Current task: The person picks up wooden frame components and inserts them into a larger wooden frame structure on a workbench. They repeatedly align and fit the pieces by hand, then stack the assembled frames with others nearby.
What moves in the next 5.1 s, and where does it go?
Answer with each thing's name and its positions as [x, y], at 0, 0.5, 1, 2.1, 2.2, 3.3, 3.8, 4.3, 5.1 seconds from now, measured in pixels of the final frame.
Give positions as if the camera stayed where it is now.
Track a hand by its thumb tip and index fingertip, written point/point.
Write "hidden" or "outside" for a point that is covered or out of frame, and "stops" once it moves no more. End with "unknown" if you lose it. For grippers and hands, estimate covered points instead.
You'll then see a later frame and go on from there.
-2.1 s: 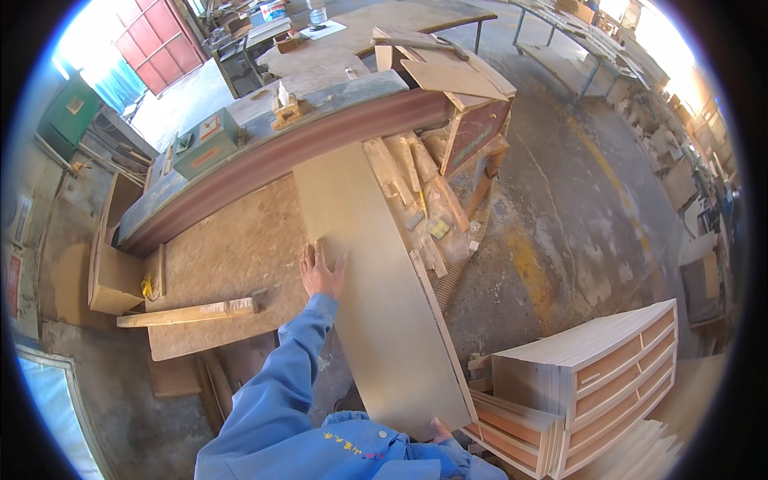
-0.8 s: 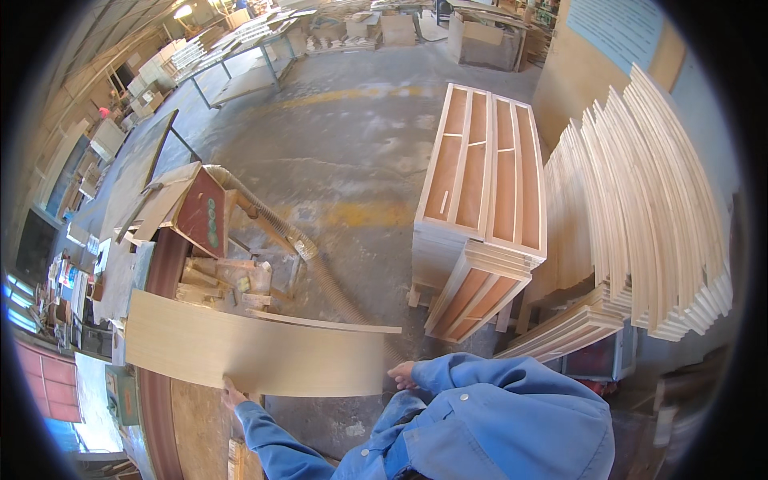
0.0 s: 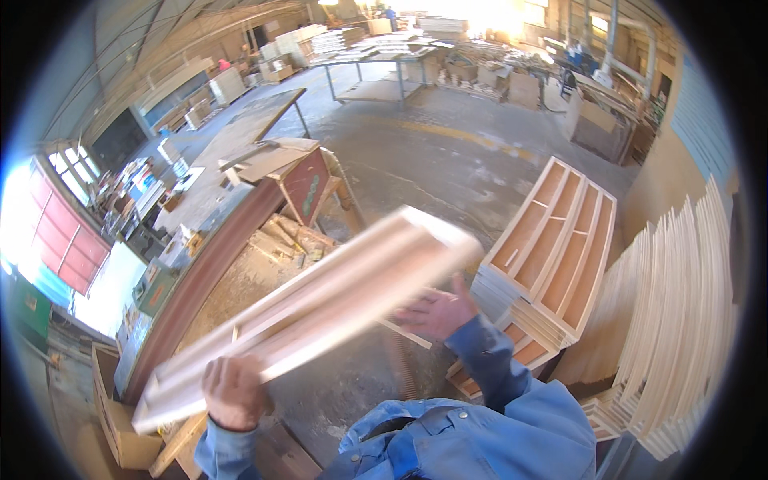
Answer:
ribbed wooden frame panel with plywood backing: [310, 314] [337, 334] [335, 346] [323, 332] [322, 328] [319, 345] stops
left hand: [257, 375]/[255, 363] [318, 366]/[321, 348] [276, 371]/[262, 361] [277, 328]/[259, 321] [277, 324]/[259, 318] [249, 321]/[238, 315] [250, 316]/[239, 310] [245, 320]/[235, 313] [244, 320]/[233, 314]
right hand: [463, 273]/[408, 289] [470, 344]/[467, 346] [440, 383]/[435, 374] [431, 376]/[419, 378] [430, 373]/[416, 376] [445, 371]/[434, 367] [446, 357]/[432, 352] [451, 359]/[430, 355] [453, 359]/[432, 356]

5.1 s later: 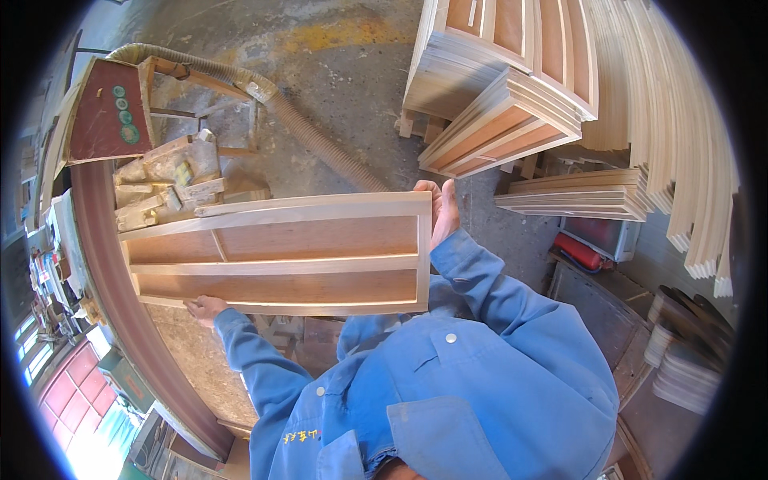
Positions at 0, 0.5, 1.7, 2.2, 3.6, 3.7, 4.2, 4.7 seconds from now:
ribbed wooden frame panel with plywood backing: [274, 260] [270, 256] [277, 255] [264, 237] [278, 259] stops
left hand: [195, 297]/[183, 301] [206, 288]/[195, 292] [215, 290]/[205, 300] [206, 267]/[194, 280] [189, 282]/[180, 294] stops
right hand: [451, 180]/[421, 189] [457, 172]/[422, 176] [434, 240]/[418, 245] [422, 222]/[404, 227] [424, 189]/[420, 182] stops

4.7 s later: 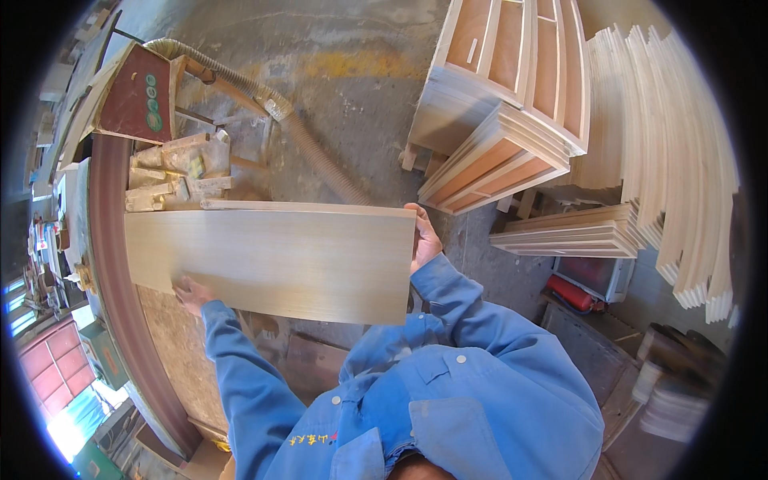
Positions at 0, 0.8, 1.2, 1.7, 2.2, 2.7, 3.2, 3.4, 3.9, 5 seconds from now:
ribbed wooden frame panel with plywood backing: [266, 264] [258, 243] [265, 270] [403, 34] outside [500, 20] [470, 24] [470, 24] [470, 24] hidden
ribbed wooden frame panel with plywood backing: [490, 175] [490, 175] [490, 175] [490, 175] [490, 175] [490, 175] [490, 175] [490, 175] [489, 215] [302, 275]
left hand: [183, 276]/[174, 285] [186, 274]/[177, 280] [208, 296]/[196, 292] [208, 194]/[199, 153] [311, 240]/[307, 224] [345, 239]/[342, 228] [392, 254]/[389, 245] [404, 260]/[401, 252] [408, 266]/[405, 259] [303, 355]/[282, 362]
right hand: [414, 214]/[411, 207] [372, 244]/[367, 233] [392, 299]/[381, 285] [578, 241]/[583, 190] [561, 81]/[566, 56] [491, 98]/[486, 76] [482, 153]/[489, 128] [511, 172]/[522, 145] [507, 224]/[508, 211] [367, 13]/outside

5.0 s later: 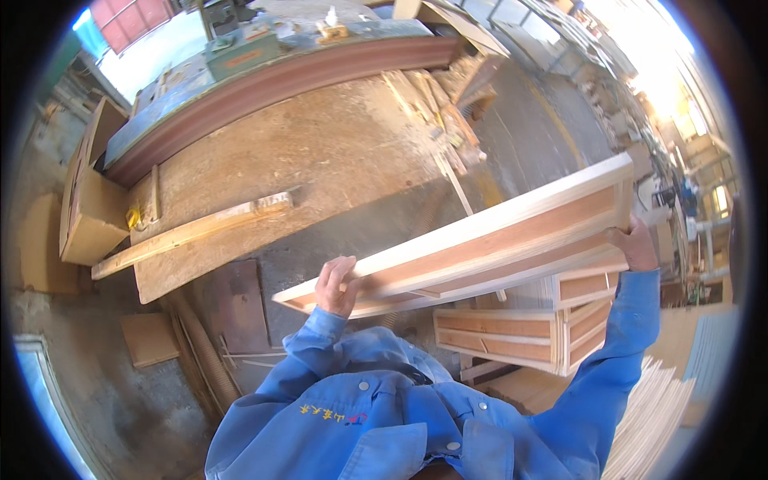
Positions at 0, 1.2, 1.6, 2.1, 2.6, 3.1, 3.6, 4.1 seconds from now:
ribbed wooden frame panel with plywood backing: [468, 250] [318, 186] [333, 112] [172, 74] [267, 165] [277, 155] [276, 147] [273, 145]
left hand: [357, 277]/[355, 260] [262, 190]/[259, 180] [254, 153]/[252, 147] [154, 116]/[154, 107] [201, 203]/[209, 194] [217, 209]/[225, 204] [231, 208]/[237, 209] [229, 205]/[237, 204]
right hand: [608, 230]/[608, 205] [342, 241]/[329, 234] [320, 202]/[315, 189] [311, 147]/[316, 127] [351, 144]/[347, 121] [351, 174]/[353, 156] [354, 159]/[356, 146] [358, 155]/[360, 143]

